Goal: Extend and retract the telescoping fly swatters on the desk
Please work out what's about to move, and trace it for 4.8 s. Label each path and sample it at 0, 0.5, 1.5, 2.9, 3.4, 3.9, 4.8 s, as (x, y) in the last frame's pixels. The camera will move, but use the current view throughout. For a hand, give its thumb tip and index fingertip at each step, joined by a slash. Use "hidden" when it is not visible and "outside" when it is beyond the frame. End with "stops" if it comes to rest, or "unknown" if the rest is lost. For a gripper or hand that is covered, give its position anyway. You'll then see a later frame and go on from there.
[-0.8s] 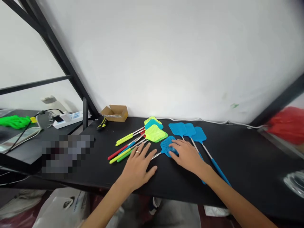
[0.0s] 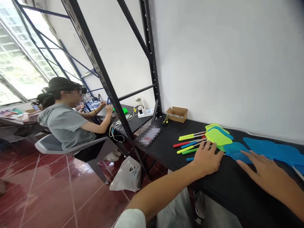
left hand: (221, 159)/(221, 152) (227, 165)/(227, 156) (223, 165)/(224, 158) (230, 160)/(226, 160) (232, 157)/(229, 157) (234, 161)/(233, 160) (234, 161)/(234, 161)
right hand: (238, 163)/(240, 151) (246, 171)/(243, 160) (249, 168)/(247, 162) (238, 167)/(244, 154) (241, 159)/(237, 156) (239, 162)/(236, 163) (239, 161)/(243, 169)

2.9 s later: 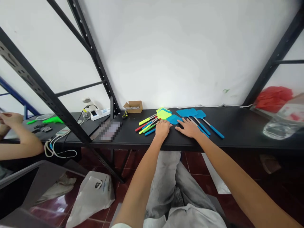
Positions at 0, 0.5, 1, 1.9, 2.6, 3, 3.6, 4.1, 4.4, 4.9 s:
right hand: (176, 128)/(178, 120) (176, 122)/(174, 122) (175, 124)/(175, 126) (175, 123)/(178, 127) stops

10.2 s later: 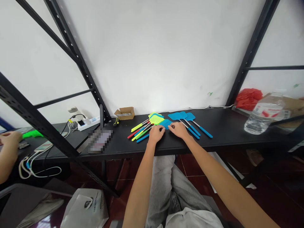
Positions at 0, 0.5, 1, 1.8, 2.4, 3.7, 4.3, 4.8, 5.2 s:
left hand: (164, 128)/(166, 130) (164, 128)/(166, 129) (164, 128)/(166, 130) (164, 129)/(166, 129) (165, 128)/(166, 129) (162, 130)/(163, 123) (164, 127)/(163, 126) stops
right hand: (169, 126)/(173, 131) (169, 126)/(172, 131) (169, 126)/(172, 131) (169, 126)/(172, 131) (169, 126)/(172, 131) (172, 124)/(173, 117) (175, 119)/(174, 117) stops

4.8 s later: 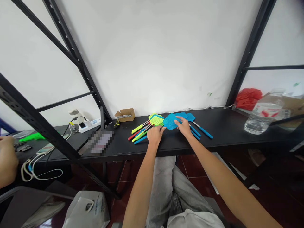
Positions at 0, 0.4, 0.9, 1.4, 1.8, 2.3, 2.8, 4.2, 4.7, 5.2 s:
blue telescoping fly swatter: (163, 127) (164, 126) (164, 127) (164, 126) (163, 126) (162, 127) (163, 127) (173, 141) (170, 136) (173, 137)
left hand: (165, 128)/(162, 129) (165, 128)/(164, 128) (165, 128)/(164, 127) (166, 128)/(165, 127) (165, 128)/(164, 125) (163, 127)/(162, 125) (161, 131)/(161, 130) (175, 144)/(179, 146) (171, 139)/(174, 140) (171, 144)/(172, 151)
right hand: (174, 120)/(175, 117) (176, 119)/(176, 117) (175, 119)/(175, 117) (175, 119)/(175, 118) (174, 119)/(173, 119) (171, 123)/(173, 123) (175, 118)/(175, 121) (173, 134)/(172, 139) (169, 132)/(169, 137) (176, 118)/(176, 123)

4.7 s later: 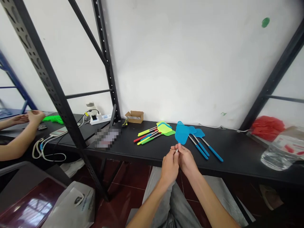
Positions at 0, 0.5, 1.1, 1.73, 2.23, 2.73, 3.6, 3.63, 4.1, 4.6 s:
blue telescoping fly swatter: (178, 148) (179, 150) (165, 155) (163, 164) (166, 155) (171, 146) (190, 137) (190, 137) (188, 139) (188, 139)
green telescoping fly swatter: (155, 136) (155, 136) (155, 136) (155, 136) (155, 136) (155, 136) (155, 136) (155, 136) (157, 141) (166, 138)
left hand: (179, 152)/(180, 153) (179, 156)/(178, 164) (151, 180)/(149, 189) (118, 204)/(122, 197) (137, 185)/(140, 186) unknown
right hand: (177, 143)/(176, 148) (185, 131)/(185, 135) (186, 126)/(185, 129) (208, 127)/(207, 127) (194, 126)/(192, 129) (174, 138)/(170, 143) (193, 141)/(192, 140) (192, 142)/(192, 140) (183, 143)/(181, 142) (173, 139)/(171, 143)

